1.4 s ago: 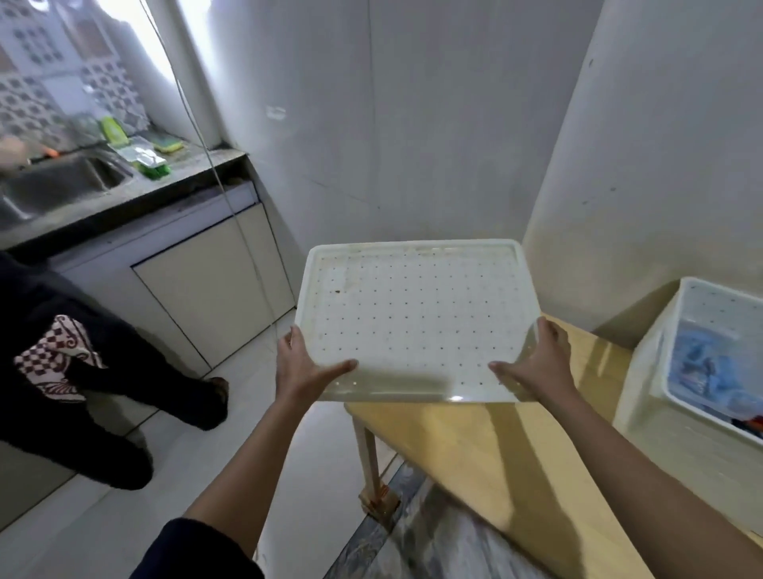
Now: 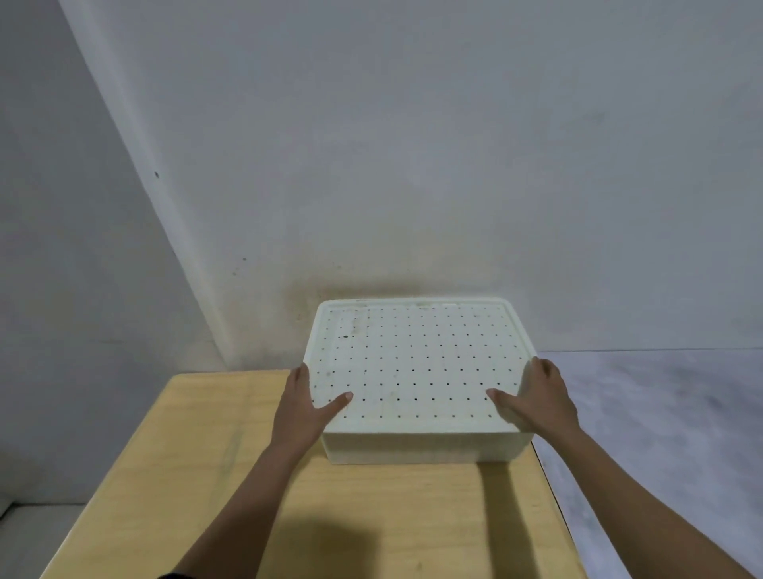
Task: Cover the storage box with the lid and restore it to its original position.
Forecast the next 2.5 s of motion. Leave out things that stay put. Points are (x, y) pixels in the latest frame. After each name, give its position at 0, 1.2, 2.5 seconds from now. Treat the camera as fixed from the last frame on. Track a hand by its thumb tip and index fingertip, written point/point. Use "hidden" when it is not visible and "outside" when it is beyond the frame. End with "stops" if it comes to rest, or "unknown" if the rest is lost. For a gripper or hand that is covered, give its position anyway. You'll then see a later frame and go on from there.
left hand: (354, 392)/(310, 364) (354, 377)/(308, 349) (393, 386)/(385, 354)
right hand: (488, 390)/(530, 367) (490, 372)/(528, 375) (466, 383)/(462, 358)

